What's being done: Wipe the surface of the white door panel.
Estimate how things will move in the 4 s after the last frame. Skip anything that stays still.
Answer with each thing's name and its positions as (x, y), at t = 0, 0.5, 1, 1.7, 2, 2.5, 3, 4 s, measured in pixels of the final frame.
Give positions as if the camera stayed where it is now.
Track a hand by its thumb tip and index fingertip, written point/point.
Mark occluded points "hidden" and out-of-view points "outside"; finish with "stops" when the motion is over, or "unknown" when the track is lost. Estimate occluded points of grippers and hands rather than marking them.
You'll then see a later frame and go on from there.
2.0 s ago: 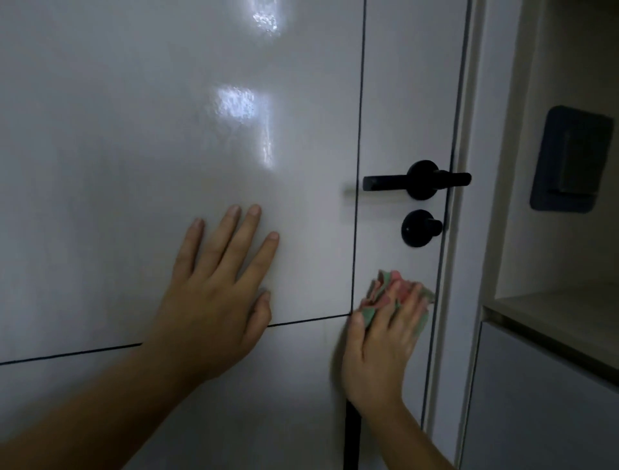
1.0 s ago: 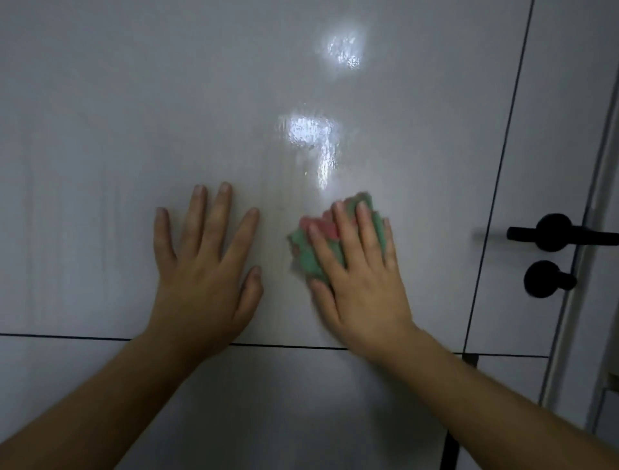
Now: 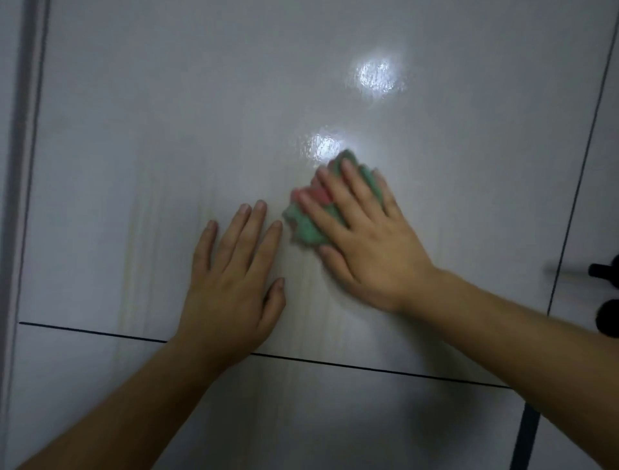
green and pink cloth: (332, 200) (290, 223) (232, 190) (123, 186) (99, 80) (82, 220) (161, 285) (251, 252)
left hand: (276, 273)/(269, 220) (232, 272)/(217, 217) (166, 273)/(137, 219) (130, 311)/(106, 257) (121, 318)/(101, 266) (114, 359)/(82, 310) (126, 363)/(93, 313) (194, 373)/(171, 319)
right hand: (323, 235)/(311, 184) (289, 261)/(264, 217) (229, 227)/(205, 179) (123, 233)/(91, 180) (77, 124)/(62, 62) (78, 266)/(48, 215) (166, 325)/(132, 283) (239, 289)/(226, 240)

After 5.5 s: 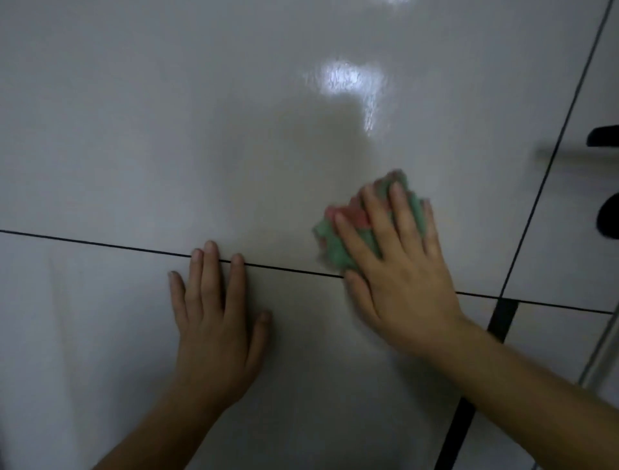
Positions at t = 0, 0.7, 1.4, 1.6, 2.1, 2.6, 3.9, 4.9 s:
green and pink cloth: (372, 223) (281, 262) (20, 246) (96, 274) (75, 286) (33, 305) (151, 341) (20, 369)
left hand: (259, 305)/(230, 255) (204, 327)/(173, 279) (89, 365)/(50, 326) (93, 370)/(55, 329) (108, 395)/(72, 357) (115, 404)/(78, 367) (149, 405)/(104, 372) (154, 446)/(105, 422)
right hand: (346, 260)/(344, 204) (278, 295)/(255, 247) (36, 287)/outside (100, 310)/(67, 271) (84, 321)/(46, 288) (42, 342)/outside (162, 376)/(110, 343) (34, 404)/outside

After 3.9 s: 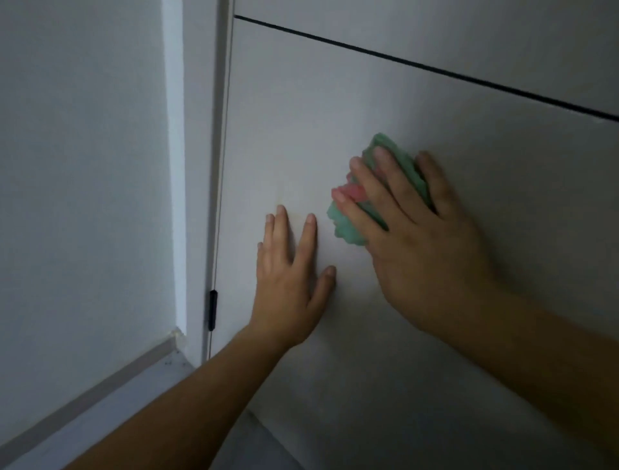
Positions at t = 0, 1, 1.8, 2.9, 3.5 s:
green and pink cloth: (378, 190) (245, 185) (417, 270) (237, 260) (248, 277)
left hand: (332, 265)/(307, 214) (319, 306)/(292, 261) (333, 321)/(306, 279) (266, 273)/(235, 250) (287, 287)/(247, 263)
right hand: (370, 237)/(343, 171) (246, 221)/(216, 179) (422, 305)/(394, 254) (312, 232)/(298, 187) (307, 239)/(291, 189)

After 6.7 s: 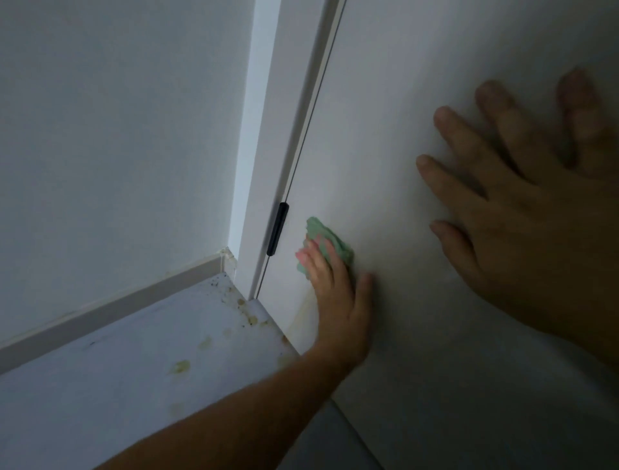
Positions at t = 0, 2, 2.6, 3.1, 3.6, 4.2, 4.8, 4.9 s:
green and pink cloth: (323, 248) hidden hidden (289, 268) (373, 406) (351, 382) outside outside

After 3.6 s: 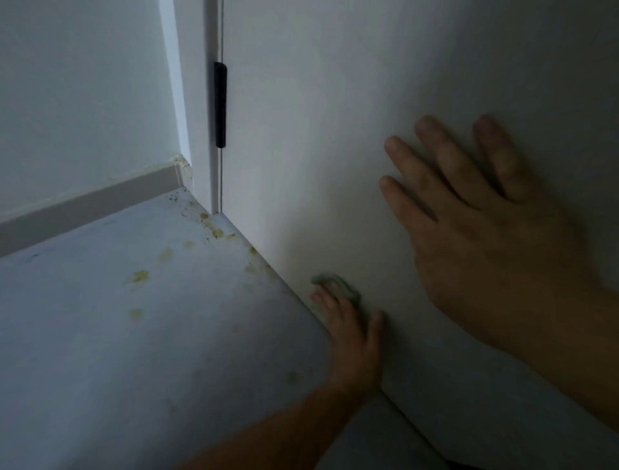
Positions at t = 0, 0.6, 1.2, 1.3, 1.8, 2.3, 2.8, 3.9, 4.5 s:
green and pink cloth: (336, 293) (314, 275) (610, 166) outside outside hidden hidden hidden hidden
left hand: (375, 302)/(326, 278) (347, 279)/(305, 261) outside outside outside unknown
right hand: (418, 205)/(402, 156) (518, 273)/(501, 196) outside unknown

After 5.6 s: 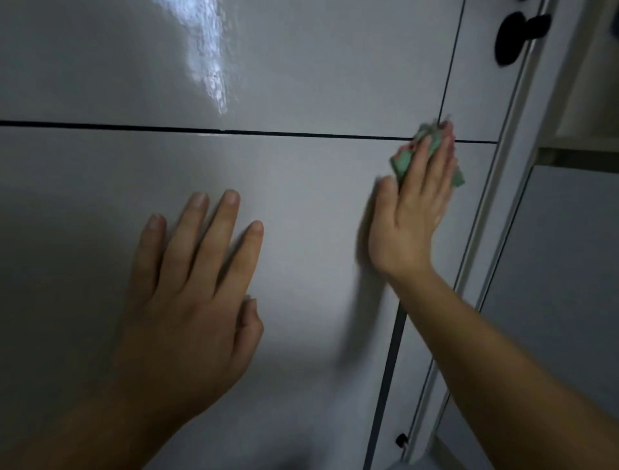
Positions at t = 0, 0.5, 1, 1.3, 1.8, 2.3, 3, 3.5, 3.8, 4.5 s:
green and pink cloth: (427, 158) (425, 155) (450, 193) (475, 181) (452, 245) (384, 290) (435, 245) (439, 302) (427, 313) (311, 334)
left hand: (241, 293)/(240, 218) (291, 283)/(290, 209) (306, 277)/(306, 209) (316, 281)/(315, 215) (319, 292)/(318, 229) (305, 325)/(307, 262) (328, 339)/(332, 281) (333, 351)/(340, 294) (332, 354)/(339, 297) (227, 380)/(227, 307)
right hand: (389, 176)/(429, 138) (389, 175)/(426, 139) (422, 211)/(454, 181) (452, 192)/(481, 165) (426, 262)/(456, 238) (352, 322)/(374, 276) (410, 265)/(437, 234) (417, 316)/(443, 295) (402, 323)/(431, 300) (280, 382)/(286, 326)

